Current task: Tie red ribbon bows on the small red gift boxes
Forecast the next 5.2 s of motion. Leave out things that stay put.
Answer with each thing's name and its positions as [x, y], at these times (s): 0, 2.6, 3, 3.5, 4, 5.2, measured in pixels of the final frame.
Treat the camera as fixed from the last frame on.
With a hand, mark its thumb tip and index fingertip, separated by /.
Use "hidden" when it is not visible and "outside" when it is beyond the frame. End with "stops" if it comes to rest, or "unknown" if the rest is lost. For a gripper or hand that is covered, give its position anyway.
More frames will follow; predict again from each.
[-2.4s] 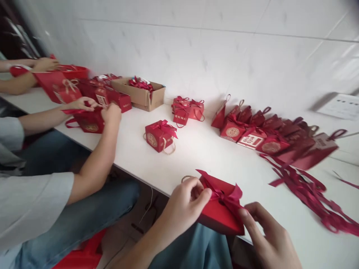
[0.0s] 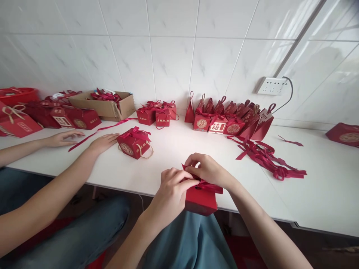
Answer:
red gift box with ribbon bow: [201, 196] [206, 195] [206, 187] [206, 188] [202, 190] [202, 189]
left hand: [184, 182]/[200, 183] [200, 182]/[203, 176] [199, 177]/[203, 172] [198, 177]/[201, 171] [187, 174]/[183, 162] [185, 178]/[181, 188]
right hand: [188, 167]/[185, 170] [212, 180]/[212, 193] [213, 183]/[223, 196] [213, 183]/[218, 196] [221, 174]/[221, 180] [222, 177]/[225, 192]

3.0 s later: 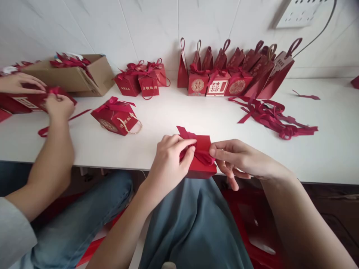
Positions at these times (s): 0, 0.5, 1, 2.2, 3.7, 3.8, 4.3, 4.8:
red gift box with ribbon bow: [199, 158] [199, 159] [192, 163] [195, 161] [161, 136] [163, 136] [186, 156] [189, 157]
left hand: [191, 148]/[196, 143] [190, 149]/[194, 142] [175, 147]/[170, 134] [173, 152]/[171, 162] [164, 181]/[143, 134] [151, 175]/[145, 133] [150, 143]/[153, 139] [183, 148]/[185, 141]
right hand: [207, 154]/[219, 166] [207, 154]/[213, 167] [217, 143]/[217, 149] [219, 146]/[222, 161] [172, 166]/[193, 129] [172, 181]/[188, 140] [210, 180]/[207, 181] [206, 158]/[217, 174]

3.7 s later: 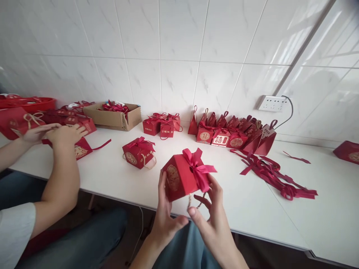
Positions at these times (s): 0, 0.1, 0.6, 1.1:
red gift box with ribbon bow: [184, 176] [185, 176] [200, 197] [202, 199]
left hand: [184, 217]/[165, 170] [173, 210]/[167, 170] [169, 179]/[170, 175] [196, 189]/[198, 183]
right hand: [190, 204]/[207, 174] [189, 219]/[204, 183] [222, 225]/[218, 227] [217, 202]/[227, 222]

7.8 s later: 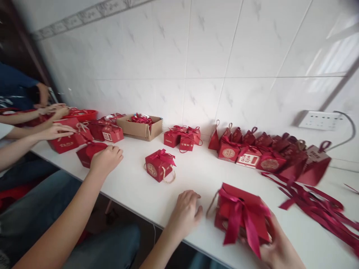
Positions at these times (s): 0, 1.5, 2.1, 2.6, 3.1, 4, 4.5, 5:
red gift box with ribbon bow: [241, 215] [236, 211] [239, 216] [218, 202] [227, 212] [238, 227] [245, 234] [257, 239]
right hand: [239, 232]/[250, 195] [239, 218]/[247, 197] [245, 225]/[249, 201] [233, 201]/[215, 188] [222, 237]/[257, 195] [250, 253]/[276, 207] [249, 256]/[282, 211] [257, 267]/[301, 221]

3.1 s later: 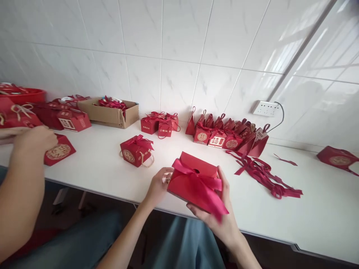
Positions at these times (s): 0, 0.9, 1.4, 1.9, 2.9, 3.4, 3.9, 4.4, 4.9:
red gift box with ribbon bow: [195, 183] [202, 191] [206, 194] [213, 195] [221, 202] [219, 196] [222, 199] [225, 202] [252, 216]
left hand: [171, 174]/[172, 174] [186, 186]/[185, 171] [195, 195]/[198, 198] [211, 216]/[221, 221] [217, 223]/[226, 225] [140, 163]/[143, 155] [168, 168]/[177, 166] [212, 210]/[219, 212] [249, 243]/[266, 254]
right hand: [191, 202]/[218, 167] [210, 208]/[228, 171] [209, 210]/[231, 174] [214, 215]/[241, 178] [223, 217]/[250, 183] [224, 211]/[245, 180] unknown

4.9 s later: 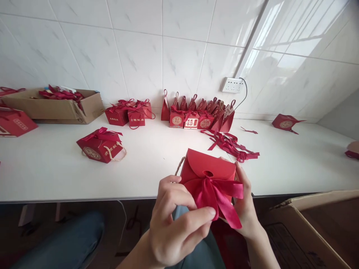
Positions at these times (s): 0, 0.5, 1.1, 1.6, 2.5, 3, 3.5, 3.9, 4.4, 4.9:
red gift box with ribbon bow: [208, 183] [228, 190] [323, 204] outside hidden hidden hidden hidden hidden hidden
red gift box with ribbon bow: [100, 146] [100, 146] [100, 146] [100, 146] [100, 146] [100, 146] [124, 151] [176, 176] stops
left hand: [201, 207]/[213, 212] [226, 223]/[237, 230] [235, 178]/[235, 173] [304, 235]/[312, 220] [305, 247]/[306, 227] [196, 174]/[197, 160] [126, 158]/[106, 143] [177, 194]/[162, 157] [167, 176]/[166, 178] [135, 160]/[131, 175]
right hand: [208, 194]/[239, 163] [228, 204]/[264, 173] outside/[316, 198] outside unknown

